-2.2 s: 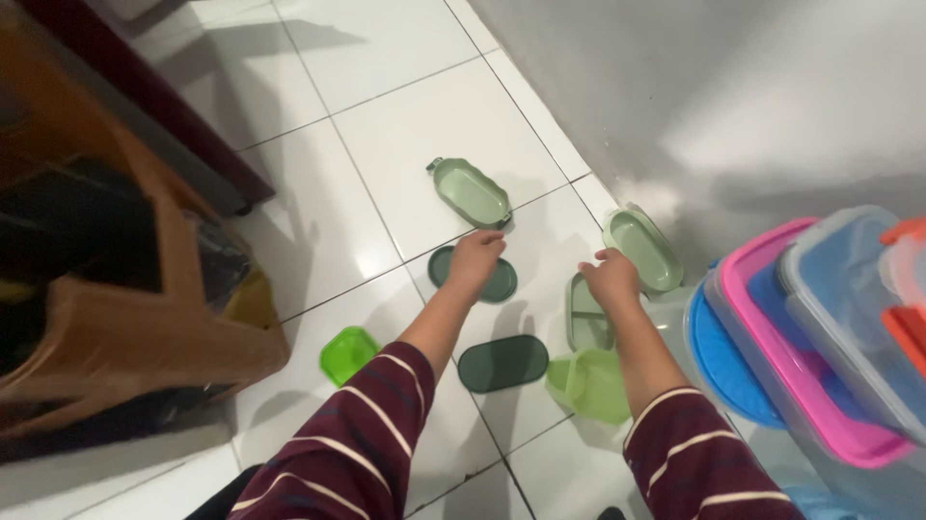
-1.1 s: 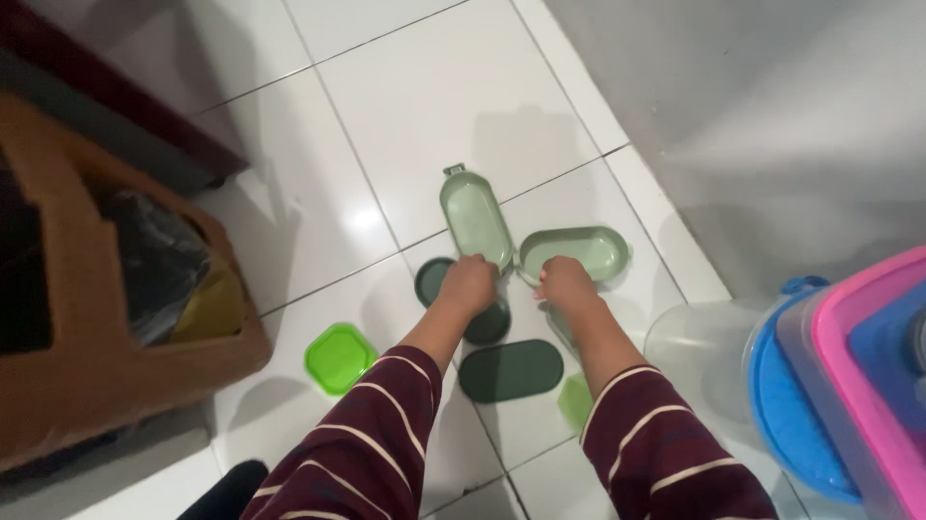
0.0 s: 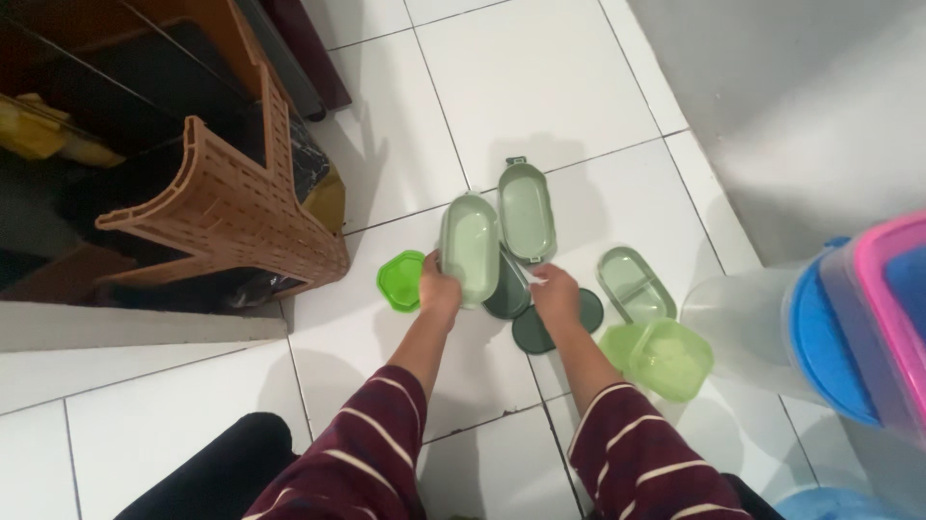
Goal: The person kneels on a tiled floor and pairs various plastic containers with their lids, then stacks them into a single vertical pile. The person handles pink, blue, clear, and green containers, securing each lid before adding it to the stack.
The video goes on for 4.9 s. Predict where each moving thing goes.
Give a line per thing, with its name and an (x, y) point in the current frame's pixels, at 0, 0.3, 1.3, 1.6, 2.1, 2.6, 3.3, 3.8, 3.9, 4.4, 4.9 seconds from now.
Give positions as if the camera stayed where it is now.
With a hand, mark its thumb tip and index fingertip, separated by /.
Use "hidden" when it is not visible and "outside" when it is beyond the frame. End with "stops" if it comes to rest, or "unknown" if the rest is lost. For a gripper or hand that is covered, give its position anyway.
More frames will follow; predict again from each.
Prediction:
pale green oval lunch box base: (470, 248) (448, 245) (478, 277) hidden hidden hidden hidden hidden hidden hidden hidden
dark green oval lid with raised rim: (506, 286) (493, 281) (497, 264) (498, 272) (493, 271) (487, 262) (481, 245) (477, 237) stops
flat dark green oval lid: (557, 321) (557, 321) (557, 321) (557, 321) (557, 321) (557, 321) (557, 321) (557, 321) (557, 321) (559, 317) (557, 296)
pale green divided tray: (635, 287) (635, 287) (635, 287) (635, 287) (635, 287) (635, 287) (634, 280) (540, 246) (532, 243) (507, 245) (502, 243)
left hand: (445, 281)/(437, 252) (430, 282)/(419, 253) (473, 271)/(465, 258) (479, 277)/(477, 274) (475, 296)/(474, 245) (483, 290)/(478, 234) (501, 279)/(494, 246) (516, 237)/(508, 235) (512, 247)/(511, 238) (489, 273)/(485, 256) (490, 281)/(482, 247)
right hand: (531, 287)/(536, 273) (516, 294)/(524, 283) (526, 297)/(528, 287) (526, 305)/(529, 295) (525, 304)/(535, 278) (525, 301)/(531, 275) (593, 284)/(606, 269) (547, 283)/(540, 276) (540, 291)/(531, 281) (528, 303)/(594, 318) (555, 288)/(590, 273)

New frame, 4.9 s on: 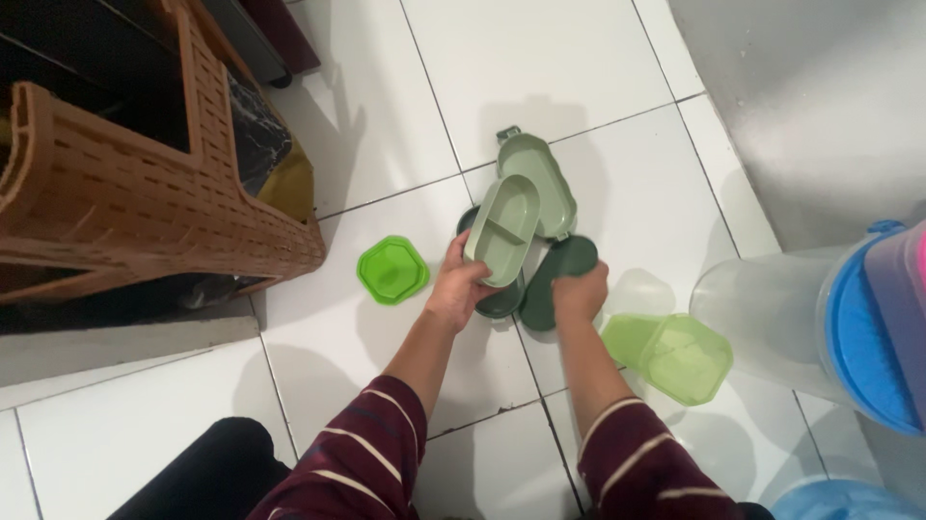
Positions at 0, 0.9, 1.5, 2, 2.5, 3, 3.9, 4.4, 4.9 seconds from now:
pale green lunch box cover with latches: (540, 181) (540, 181) (540, 181) (540, 181) (540, 181) (540, 181) (533, 178) (573, 174) (517, 241)
flat dark green oval lid: (558, 283) (576, 258) (555, 243) (554, 241) (539, 248) (521, 268) (494, 257) stops
pale green divided tray: (502, 231) (534, 247) (520, 246) (520, 240) hidden hidden hidden hidden hidden
left hand: (486, 270)/(476, 230) (519, 282)/(521, 242) (529, 272)/(517, 229) (528, 276)/(522, 228) (525, 233)/(508, 236) (516, 215)/(492, 208) (484, 255)/(453, 226) (484, 221)/(462, 197) (507, 250)/(472, 217)
right hand: (556, 274)/(595, 257) (531, 247)/(598, 202) (584, 229)/(582, 239) (585, 222)/(585, 230) (567, 228)/(573, 207) (532, 238)/(538, 248) (537, 246)/(534, 220) (590, 216)/(589, 222) (543, 253)/(530, 270)

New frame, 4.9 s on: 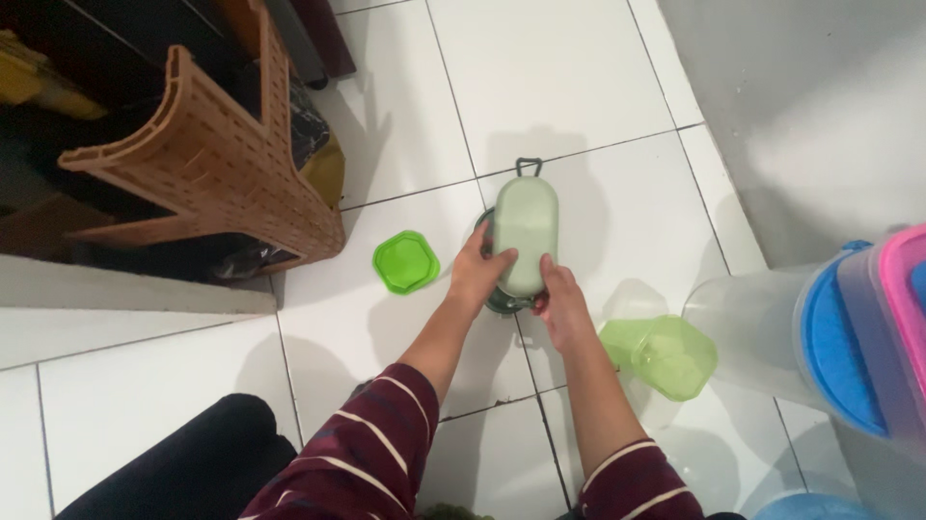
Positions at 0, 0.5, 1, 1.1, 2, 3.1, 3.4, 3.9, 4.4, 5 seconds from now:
pale green lunch box cover with latches: (525, 235) (503, 260) (505, 259) (508, 259) (518, 254) (590, 247) (594, 246) (615, 243) (616, 273) (620, 293)
pale green oval lunch box base: hidden hidden hidden hidden hidden (578, 200) (603, 189) (596, 188) (588, 186) (611, 202)
left hand: (515, 253)/(484, 222) (499, 273)/(477, 247) (471, 246)/(449, 237) (487, 232)/(471, 208) (507, 245)/(486, 251) (585, 282)/(565, 193) (578, 280)/(583, 170) (589, 216)/(505, 187) (627, 268)/(579, 150) (630, 302)/(611, 162)
right hand: (549, 257)/(536, 273) (522, 281)/(538, 276) (548, 273)/(564, 255) (533, 288)/(563, 271) (570, 269)/(580, 264) (612, 188)/(607, 193) (608, 248)/(635, 192) (686, 275)/(647, 241) (613, 243)/(672, 167) (597, 290)/(645, 200)

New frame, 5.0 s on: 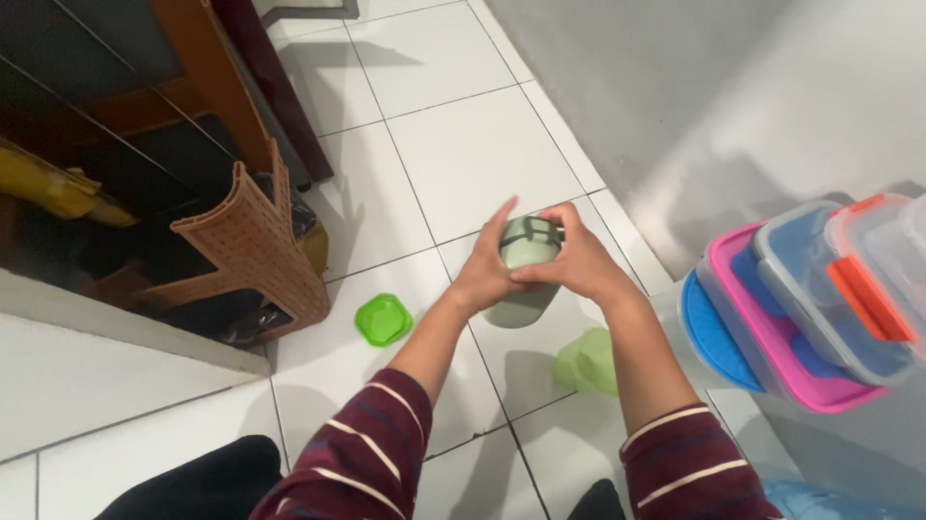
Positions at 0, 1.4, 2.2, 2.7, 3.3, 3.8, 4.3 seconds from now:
pale green lunch box cover with latches: (527, 272) outside outside outside outside outside outside
pale green oval lunch box base: (521, 222) outside outside outside outside outside outside
left hand: (544, 287)/(513, 194) outside outside outside outside/(912, 115) outside (860, 177)/(784, 129)
right hand: (516, 278)/(541, 217) outside outside outside outside outside (924, 247)/outside

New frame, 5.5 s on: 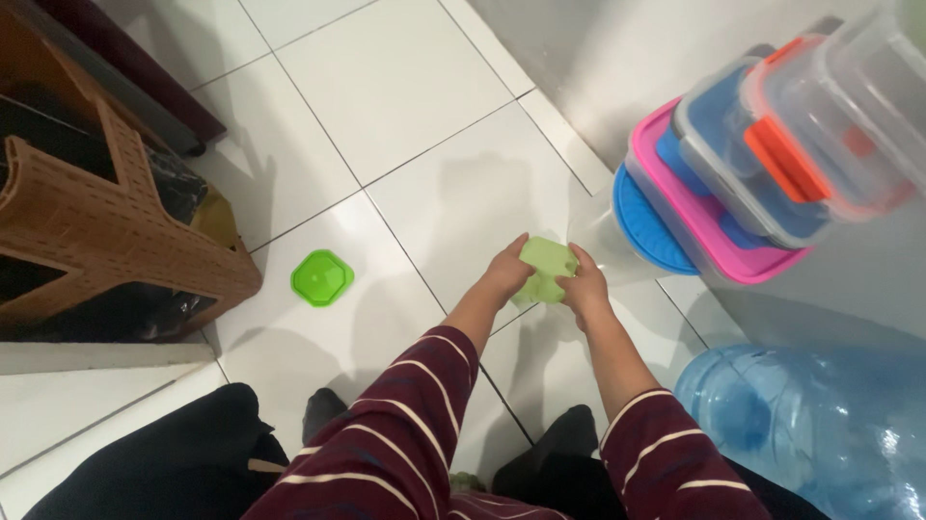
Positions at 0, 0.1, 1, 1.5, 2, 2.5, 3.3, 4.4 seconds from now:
translucent lime green container: (544, 270) (536, 270) (428, 240) (339, 191) (368, 207) (405, 219) (438, 244) (468, 250)
bright green square lid: (321, 277) (321, 277) (321, 277) (321, 277) (413, 245) (454, 252) (471, 229) (472, 229)
left hand: (529, 271)/(524, 235) (511, 271)/(518, 232) (405, 250)/(402, 219) (309, 201)/(312, 180) (337, 220)/(339, 194) (377, 223)/(382, 201) (418, 219)/(423, 216) (462, 226)/(440, 228)
right hand: (556, 278)/(570, 244) (556, 285)/(564, 245) (455, 243)/(452, 208) (364, 297)/(347, 273) (412, 280)/(413, 251) (452, 280)/(461, 240) (474, 237)/(481, 234) (473, 237)/(478, 243)

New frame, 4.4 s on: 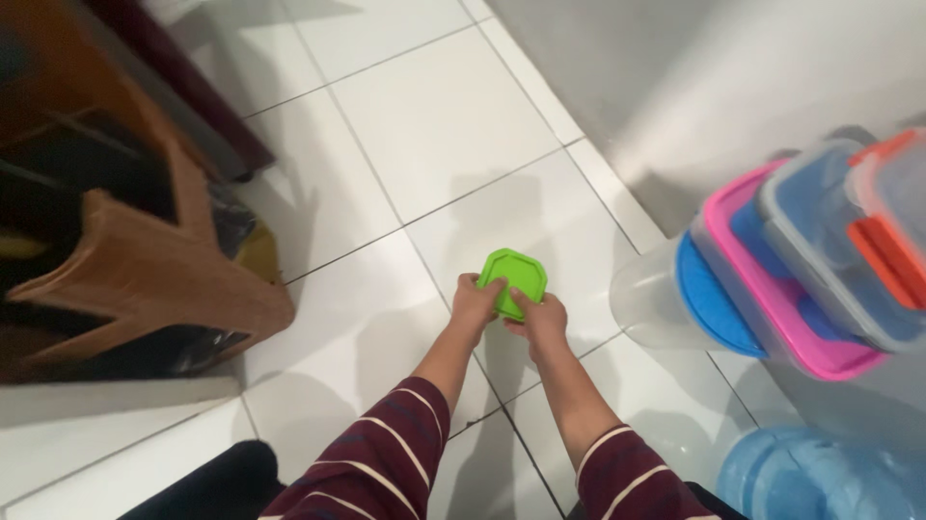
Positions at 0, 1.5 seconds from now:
translucent lime green container: (508, 303) (603, 267)
bright green square lid: (512, 282) (617, 241)
left hand: (503, 279)/(478, 277) (596, 250)/(570, 232)
right hand: (515, 291)/(518, 296) (619, 270)/(615, 269)

